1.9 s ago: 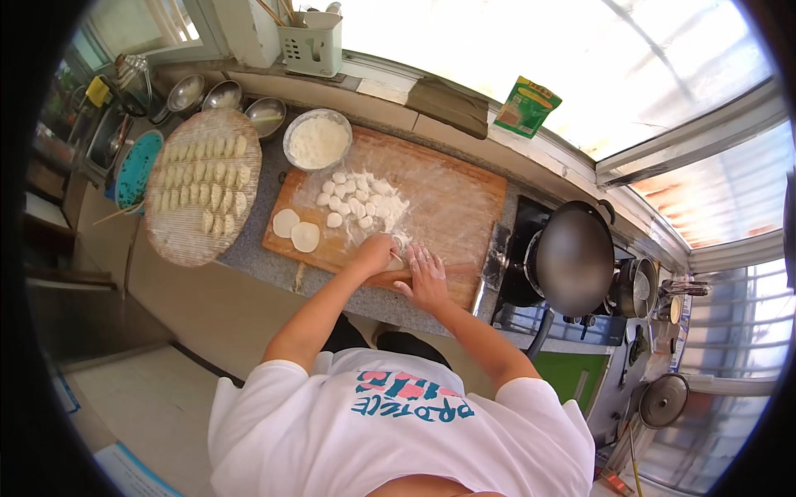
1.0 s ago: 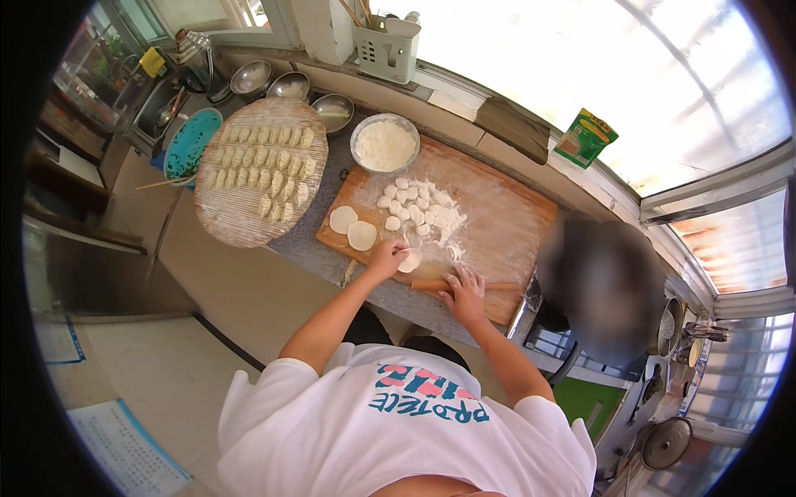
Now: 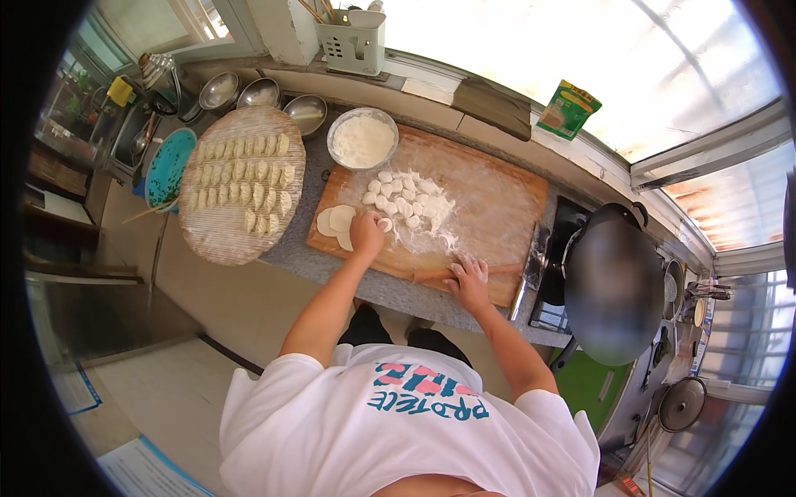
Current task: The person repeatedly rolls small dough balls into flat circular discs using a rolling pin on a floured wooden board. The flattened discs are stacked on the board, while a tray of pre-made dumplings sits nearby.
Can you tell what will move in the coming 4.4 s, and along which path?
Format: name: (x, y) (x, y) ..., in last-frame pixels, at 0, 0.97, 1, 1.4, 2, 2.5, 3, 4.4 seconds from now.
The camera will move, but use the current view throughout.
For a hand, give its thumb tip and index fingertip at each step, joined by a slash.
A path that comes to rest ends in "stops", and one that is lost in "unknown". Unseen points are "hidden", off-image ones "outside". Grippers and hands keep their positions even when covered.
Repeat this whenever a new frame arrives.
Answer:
wooden rolling pin: (465, 272) (467, 278) (467, 278) (469, 273) (472, 272) (475, 258) (470, 261) (470, 271)
white dough piece: (384, 225) hidden hidden hidden (437, 249) (439, 248) (439, 251) (437, 260)
left hand: (386, 223)/(380, 221) (456, 253)/(465, 225) (455, 254)/(465, 227) (458, 253)/(468, 221) (434, 253)/(433, 242) (435, 252)/(437, 247) (436, 255)/(435, 252) (434, 258)/(435, 258)
right hand: (446, 281)/(451, 267) (445, 288)/(449, 273) (444, 289)/(449, 274) (446, 285)/(448, 270) (449, 284)/(450, 269) (437, 260)/(455, 226) (437, 265)/(456, 232) (438, 287)/(454, 251)

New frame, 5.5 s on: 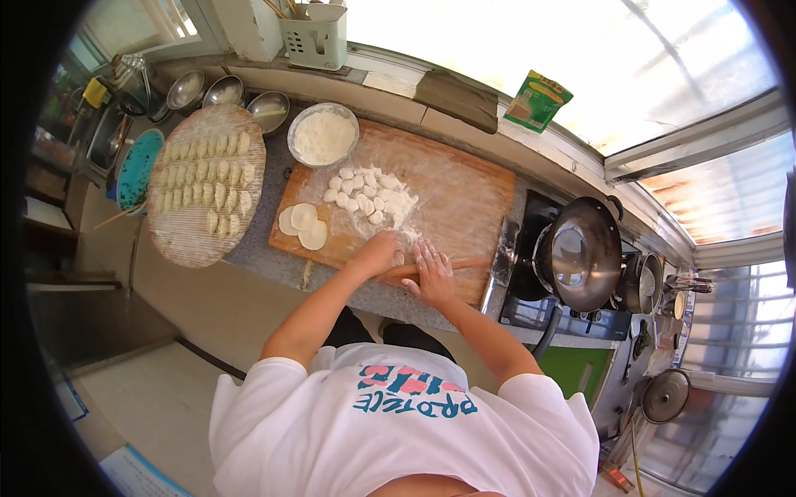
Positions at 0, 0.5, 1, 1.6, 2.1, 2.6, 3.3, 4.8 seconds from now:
right hand: (403, 282)/(417, 245) (405, 288)/(418, 251) (406, 288)/(418, 252) (401, 277)/(415, 238) (406, 286)/(419, 249) (405, 289)/(419, 253) (402, 261)/(417, 225) (403, 282)/(415, 246)

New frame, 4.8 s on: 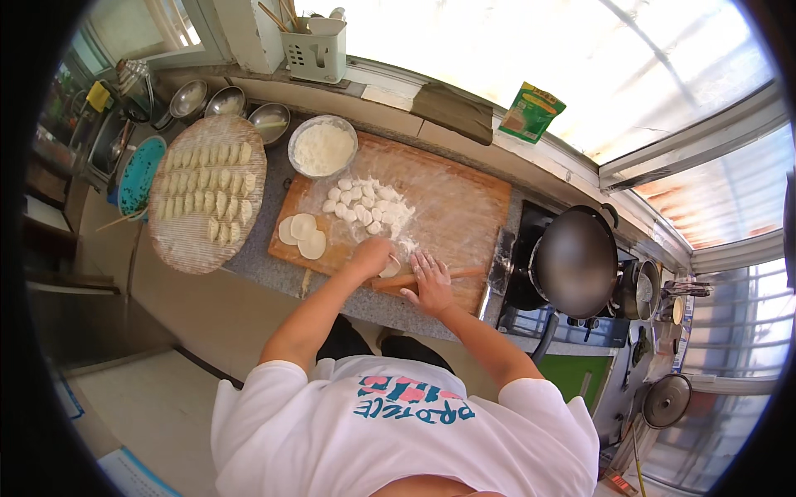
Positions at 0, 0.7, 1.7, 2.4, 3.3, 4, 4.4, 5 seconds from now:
wooden rolling pin: (428, 277) (427, 261) (428, 268) (427, 261) (427, 278) (427, 264) (426, 278) (425, 277)
right hand: (401, 292)/(414, 256) (397, 258)/(414, 224) (399, 272)/(414, 238) (399, 256)/(417, 223) (404, 290)/(416, 257) (399, 264)/(414, 229) (403, 291)/(415, 257) (401, 292)/(414, 256)

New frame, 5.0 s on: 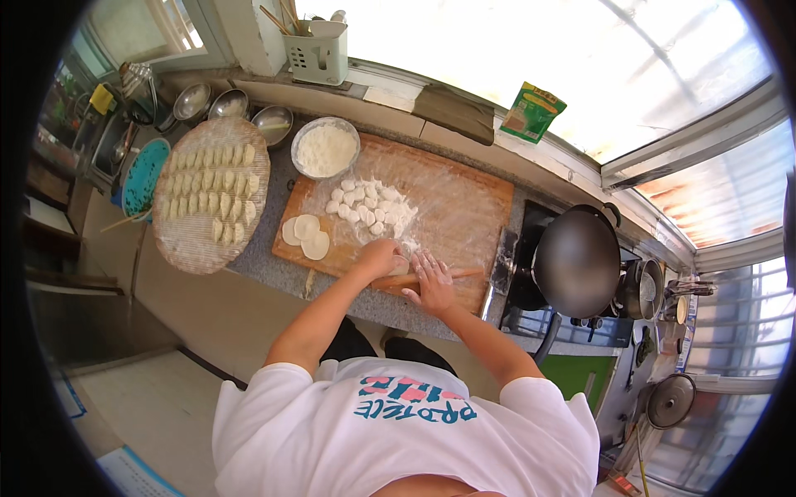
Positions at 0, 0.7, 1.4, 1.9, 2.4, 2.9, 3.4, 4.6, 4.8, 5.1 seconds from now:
white dough piece: (398, 265) (394, 256) (396, 255) (395, 265) (397, 268) (366, 260) (320, 238) stops
white dough piece: (377, 227) (377, 227) (377, 227) (377, 227) (377, 227) (377, 227) (377, 227) (396, 261) hidden hidden
left hand: (401, 259)/(396, 259) (388, 250)/(388, 247) (392, 253)/(393, 248) (393, 260)/(395, 259) (394, 262)/(392, 259) (369, 259)/(364, 246) (324, 239)/(316, 227) (397, 262)/(396, 255) (416, 256)/(416, 240) (426, 260)/(430, 232)
right hand: (404, 292)/(416, 256) (401, 263)/(414, 231) (395, 256)/(412, 219) (398, 286)/(412, 248) (414, 296)/(415, 275) (409, 287)/(409, 272) (405, 281)/(407, 266) (418, 291)/(423, 277) stops

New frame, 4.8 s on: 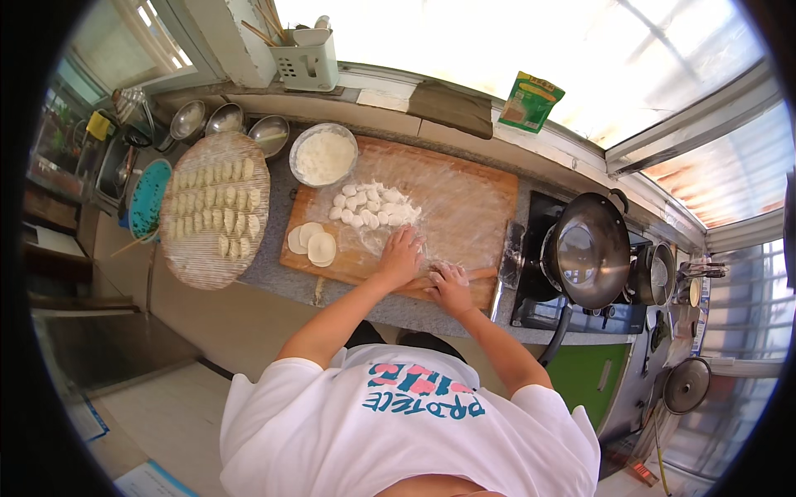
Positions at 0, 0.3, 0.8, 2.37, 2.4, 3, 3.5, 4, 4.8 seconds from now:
wooden rolling pin: (444, 278) (444, 283) (440, 282) (439, 264) (438, 271) (440, 278) (437, 278) (436, 277) (434, 260)
left hand: (422, 257)/(421, 241) (433, 260)/(435, 231) (421, 243)/(418, 218) (402, 260)/(402, 258) (403, 262)/(403, 260) (394, 267)/(396, 265) (392, 266)/(393, 263) (400, 269)/(402, 268) (393, 260)/(392, 258)
right hand: (427, 291)/(430, 276) (424, 296)/(428, 280) (424, 294)/(426, 278) (409, 264)/(425, 233) (411, 268)/(426, 238) (412, 284)/(422, 253) (410, 294)/(419, 262) (408, 293)/(420, 260) (401, 254)/(416, 224)

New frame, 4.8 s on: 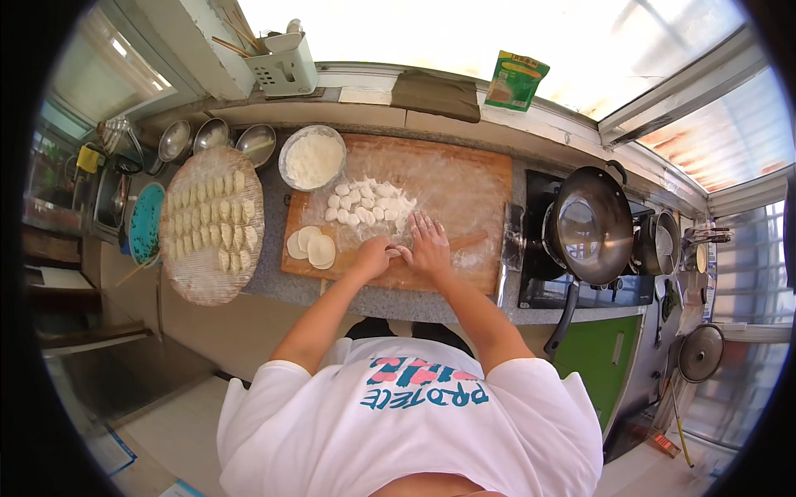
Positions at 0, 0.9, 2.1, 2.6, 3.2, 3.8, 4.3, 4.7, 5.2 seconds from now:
wooden rolling pin: (434, 250) (436, 266) (432, 252) (434, 255) (433, 253) (434, 250) (432, 253) (437, 270) (439, 275)
white dough piece: (394, 252) (400, 265) (396, 257) (395, 259) (391, 260) (393, 260) (393, 260) (401, 269) (401, 273)
right hand: (400, 248)/(413, 215) (408, 279)/(419, 243) (402, 255)/(414, 221) (403, 256)/(415, 225) (400, 248)/(410, 219) (400, 247)/(411, 216) (400, 252)/(412, 220) (411, 283)/(419, 252) (418, 288)/(425, 258)

